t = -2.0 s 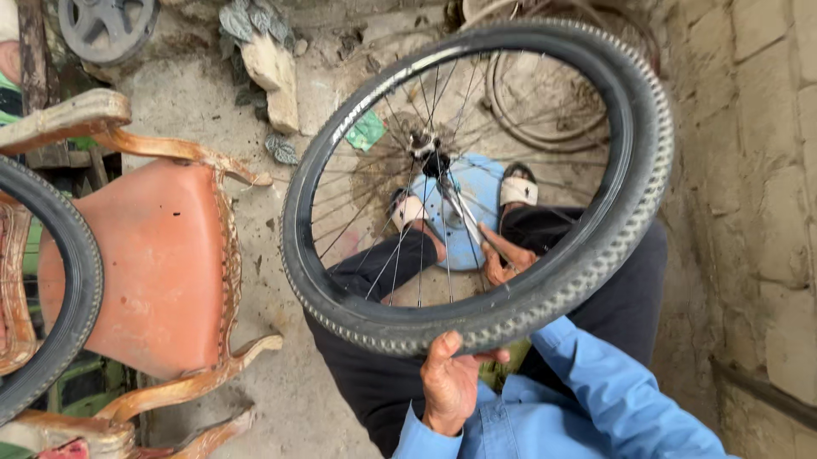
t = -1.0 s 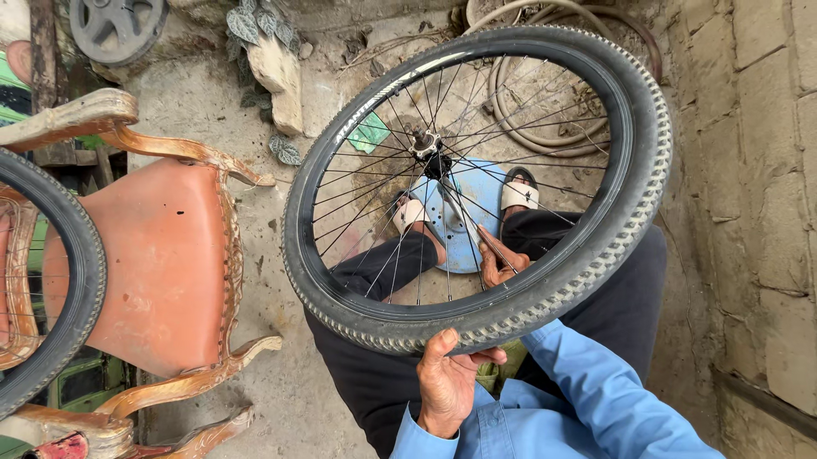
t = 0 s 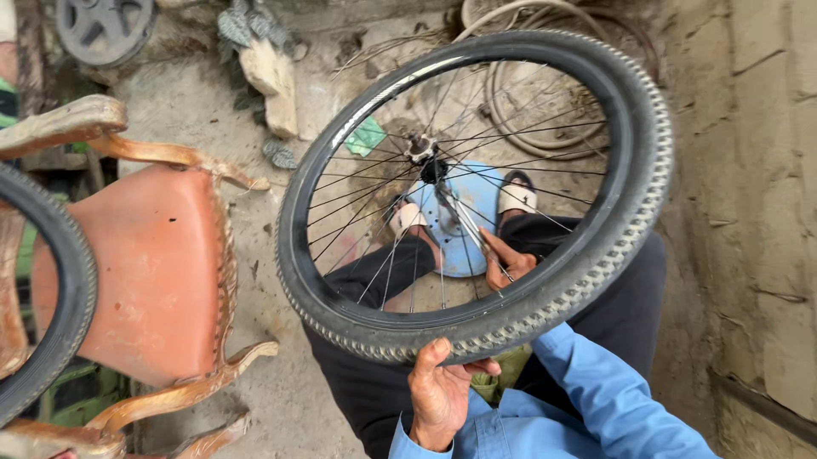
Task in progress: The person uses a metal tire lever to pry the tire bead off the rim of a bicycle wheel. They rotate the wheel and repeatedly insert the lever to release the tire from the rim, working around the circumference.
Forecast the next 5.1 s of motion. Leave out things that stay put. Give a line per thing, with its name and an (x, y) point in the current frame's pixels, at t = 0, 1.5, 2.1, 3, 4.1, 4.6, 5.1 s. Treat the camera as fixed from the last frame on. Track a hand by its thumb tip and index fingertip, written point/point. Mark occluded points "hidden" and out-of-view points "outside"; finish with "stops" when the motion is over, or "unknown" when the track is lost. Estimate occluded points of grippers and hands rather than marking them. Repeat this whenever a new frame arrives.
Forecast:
flat metal tire lever: (471, 228) (485, 221) stops
left hand: (437, 341)/(471, 325) (447, 343)/(481, 333) (450, 346)/(481, 334) (452, 363)/(486, 352) (460, 349)/(492, 339) (464, 353)/(496, 343) (461, 347)/(494, 337)
right hand: (489, 252)/(482, 225) (503, 227)/(499, 242) (496, 229)/(486, 241) (498, 241)/(497, 259) (501, 229)/(498, 249) (496, 231)/(498, 254) (498, 231)/(498, 244)

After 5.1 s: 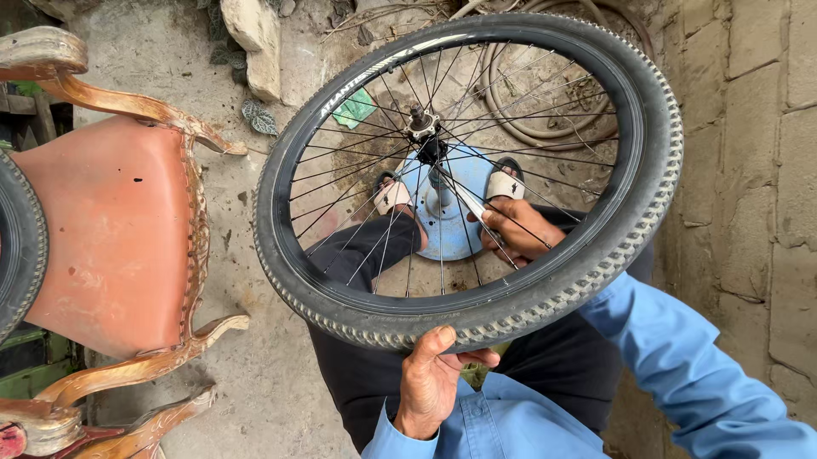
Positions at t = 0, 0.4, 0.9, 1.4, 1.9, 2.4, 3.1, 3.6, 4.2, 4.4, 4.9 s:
flat metal tire lever: (475, 208) (463, 214) (480, 204) (477, 202) (487, 197) (489, 200) (486, 198) (491, 187) (479, 199) (469, 202) (463, 192)
left hand: (444, 331)/(476, 322) (437, 330)/(471, 319) (430, 323)/(462, 313) (431, 323)/(464, 314) (431, 328)/(463, 319) (436, 334)/(468, 322) (427, 330)/(460, 321) stops
right hand: (485, 217)/(484, 230) (469, 226)/(459, 236) (487, 212)/(478, 230) (485, 209)/(469, 220) (493, 203)/(495, 225) (502, 211)/(502, 225) (503, 223)/(494, 191) (508, 204)/(494, 175) (499, 227)/(487, 193) (481, 230)/(479, 200) (463, 215)/(460, 187)

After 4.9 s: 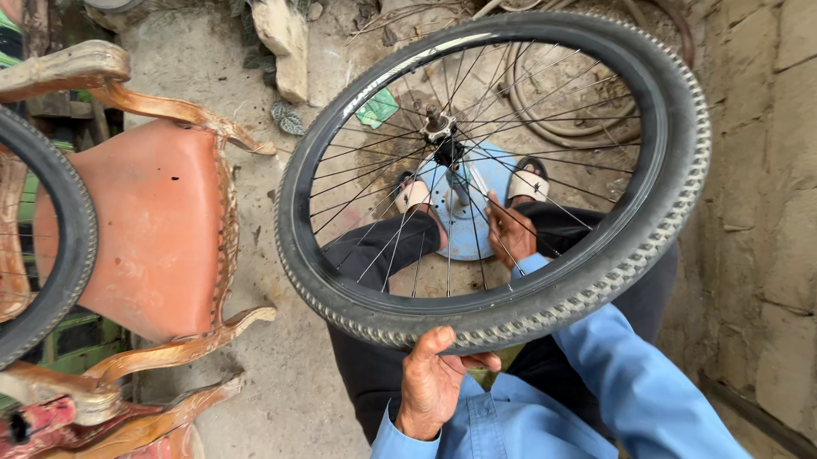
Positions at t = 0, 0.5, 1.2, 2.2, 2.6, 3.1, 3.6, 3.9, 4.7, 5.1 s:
black bicycle wheel with knobby tire and white rim lettering: (471, 167) (470, 165) (472, 164) (489, 156) (494, 160) (485, 164) (477, 165) (473, 167) (467, 180) (460, 172)
flat metal tire lever: (484, 191) (494, 216) (482, 218) (481, 211) (487, 216) (514, 207) (513, 205) (512, 203) (507, 195) (486, 206)
left hand: (441, 331)/(475, 322) (445, 327)/(482, 321) (474, 324)/(540, 323) (433, 305)/(488, 317) (421, 310)/(467, 319) (408, 319)/(457, 329) (377, 320)/(432, 332) (369, 321)/(426, 334) (340, 359)/(399, 361) (359, 353)/(419, 354)
right hand: (483, 215)/(480, 187) (506, 226)/(495, 238) (491, 226)/(480, 242) (484, 209)/(470, 212) (494, 218)/(483, 223) (527, 221)/(517, 234) (522, 210)/(515, 223) (518, 203)/(513, 222) (517, 192)/(524, 212) (497, 209)/(497, 229)

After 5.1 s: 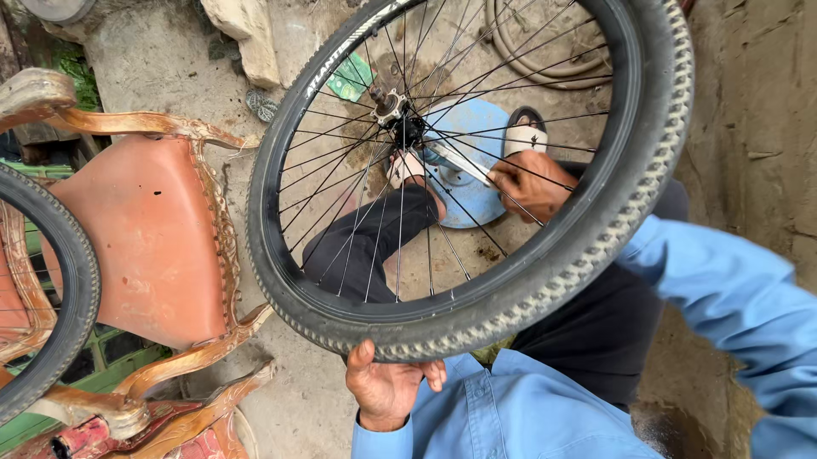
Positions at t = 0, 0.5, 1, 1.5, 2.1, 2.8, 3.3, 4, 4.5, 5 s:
black bicycle wheel with knobby tire and white rim lettering: (439, 143) (435, 137) (435, 138) (456, 141) (454, 142) (451, 142) (452, 143) (450, 143) stops
flat metal tire lever: (477, 172) (473, 161) (473, 164) (426, 246) (501, 179) (500, 160) (494, 161) (488, 175) (480, 179) (480, 183)
left hand: (360, 345)/(423, 336) (366, 324)/(426, 317) (373, 326)/(431, 314) (390, 333)/(444, 325) (393, 332)/(449, 329) (401, 330)/(455, 331) (414, 344)/(470, 343) (416, 349)/(471, 347) (412, 349)/(466, 349) (412, 356)/(463, 357)
right hand: (489, 174)/(492, 194) (485, 168)/(491, 184) (477, 179)/(488, 188) (431, 242)/(442, 232) (518, 193)/(517, 208) (509, 165)/(522, 181) (503, 169)/(520, 191) (499, 184)/(505, 205) (491, 190)/(494, 206) (488, 194)/(483, 205)

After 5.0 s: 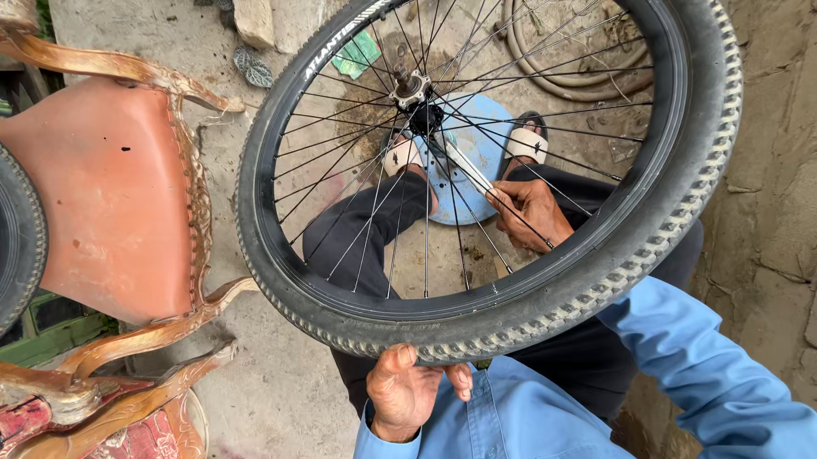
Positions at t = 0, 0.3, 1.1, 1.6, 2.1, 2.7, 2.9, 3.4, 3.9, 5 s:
flat metal tire lever: (480, 182) (478, 183) (492, 181) (483, 184) (485, 191) (502, 177) (501, 174) (494, 176) (500, 204) (501, 189)
left hand: (401, 353)/(451, 357) (402, 358)/(451, 367) (363, 334)/(417, 340) (428, 352)/(421, 301) (427, 336)/(425, 321) (433, 349)/(429, 304) (434, 352)/(432, 305) (440, 361)/(440, 309) (411, 350)/(417, 297) (407, 336)/(445, 307)
right hand: (488, 194)/(480, 204) (485, 199)/(474, 196) (502, 193)/(497, 210) (488, 189)/(487, 208) (488, 192)/(482, 191) (510, 186)/(499, 205) (509, 187)/(498, 207) (500, 184)/(496, 205) (508, 205)/(489, 204) (502, 191)/(492, 199)

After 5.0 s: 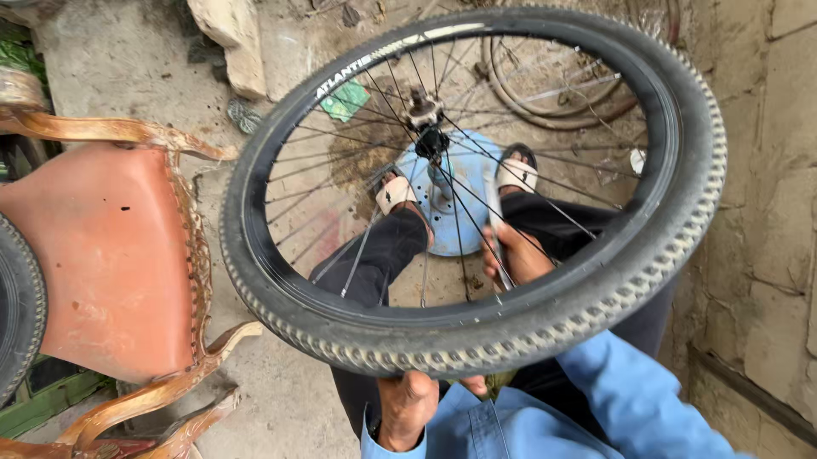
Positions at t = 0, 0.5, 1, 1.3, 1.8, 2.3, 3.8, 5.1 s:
black bicycle wheel with knobby tire and white rim lettering: (453, 167) (450, 170) (445, 175) (449, 175) (459, 182) (444, 122) (453, 185) (455, 157)
flat metal tire lever: (495, 219) (741, 318) (748, 327) (693, 334) (705, 314) (686, 183) (753, 312) (734, 222)
left hand: (415, 380)/(450, 346) (422, 380)/(418, 322) (418, 386)/(422, 337) (413, 397)/(418, 331) (446, 384)/(431, 359) (389, 304)/(386, 265) (434, 359)/(454, 352) (417, 319)/(422, 299)
right hand: (496, 221)/(487, 230) (639, 291)/(653, 270) (739, 330)/(754, 287) (717, 356)/(733, 285) (734, 361)/(730, 267) (771, 154)/(721, 44) (778, 285)/(743, 236) (715, 165)/(667, 149)

